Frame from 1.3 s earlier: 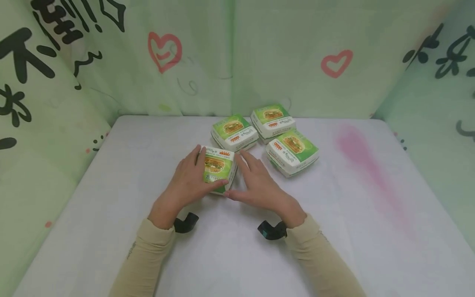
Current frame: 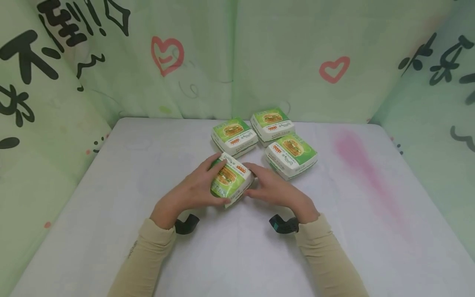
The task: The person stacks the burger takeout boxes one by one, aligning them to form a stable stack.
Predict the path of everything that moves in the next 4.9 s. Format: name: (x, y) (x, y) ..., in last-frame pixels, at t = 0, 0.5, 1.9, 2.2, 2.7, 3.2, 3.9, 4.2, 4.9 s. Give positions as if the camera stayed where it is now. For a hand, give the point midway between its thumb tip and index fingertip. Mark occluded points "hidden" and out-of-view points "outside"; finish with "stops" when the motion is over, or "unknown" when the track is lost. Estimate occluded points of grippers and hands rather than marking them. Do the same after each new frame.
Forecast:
green and white burger box: (231, 179) (229, 178) (238, 172) (238, 170) (240, 176) stops
left hand: (235, 179) (227, 176) (233, 172) (231, 169) (231, 170) (235, 177) (234, 172) stops
right hand: (248, 179) (251, 180) (253, 172) (253, 172) (257, 177) (266, 172) (294, 156) (301, 156) (303, 157)

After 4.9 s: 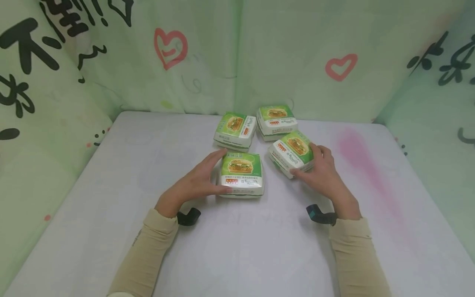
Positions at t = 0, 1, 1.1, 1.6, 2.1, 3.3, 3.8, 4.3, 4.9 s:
green and white burger box: (292, 154) (290, 156) (290, 156) (294, 151) (287, 148) (254, 161) stops
right hand: (306, 155) (304, 157) (305, 156) (309, 153) (303, 150) (272, 161) stops

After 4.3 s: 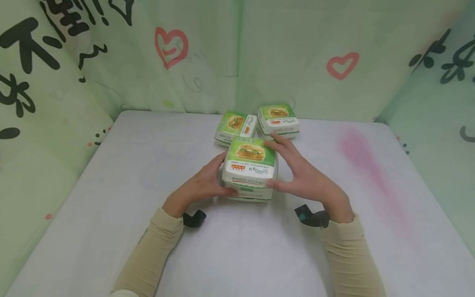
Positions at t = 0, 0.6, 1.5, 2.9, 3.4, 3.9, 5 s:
right hand: (271, 163) (272, 163) (272, 162) (287, 126) (290, 122) (287, 122) (289, 129)

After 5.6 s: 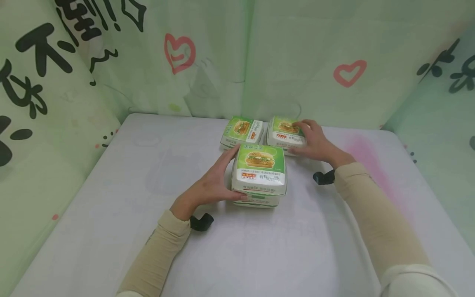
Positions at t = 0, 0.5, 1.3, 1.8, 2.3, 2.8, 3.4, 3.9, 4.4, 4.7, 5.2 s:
green and white burger box: (286, 134) (286, 136) (285, 138) (289, 137) (292, 134) (296, 129) (296, 120) (289, 120) (278, 128) (273, 133) (269, 142)
right hand: (296, 137) (296, 138) (296, 139) (301, 137) (306, 135) (310, 129) (311, 121) (305, 120) (295, 130) (292, 135) (288, 145)

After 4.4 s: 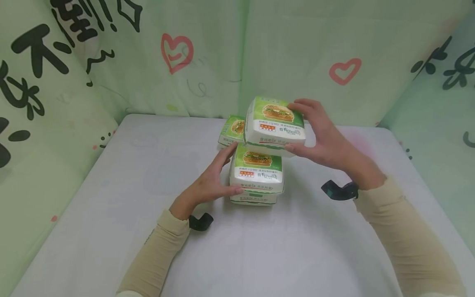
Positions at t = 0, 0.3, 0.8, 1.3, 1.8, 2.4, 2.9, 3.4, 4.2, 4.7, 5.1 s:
green and white burger box: (275, 126) (270, 131) (266, 141) (263, 147) (262, 149) stops
left hand: (249, 164) (248, 163) (248, 162) (250, 164) (249, 164) (248, 163) (241, 155) (228, 133) (237, 129) (244, 132) (242, 134)
right hand: (292, 128) (288, 134) (285, 144) (282, 151) (281, 154) (284, 154) (286, 153) stops

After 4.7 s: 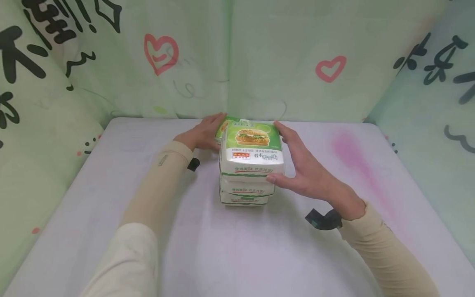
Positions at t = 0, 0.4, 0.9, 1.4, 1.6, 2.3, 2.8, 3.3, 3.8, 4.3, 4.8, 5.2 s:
green and white burger box: (223, 131) (222, 133) (219, 136) (224, 128) (223, 128) (215, 137) (215, 137) (216, 138) (215, 137) (217, 137) (217, 129) (215, 119)
left hand: (233, 132) (232, 134) (227, 138) (227, 130) (225, 130) (211, 132) (224, 132) (225, 138) (226, 140) (220, 138) (217, 131) (213, 122)

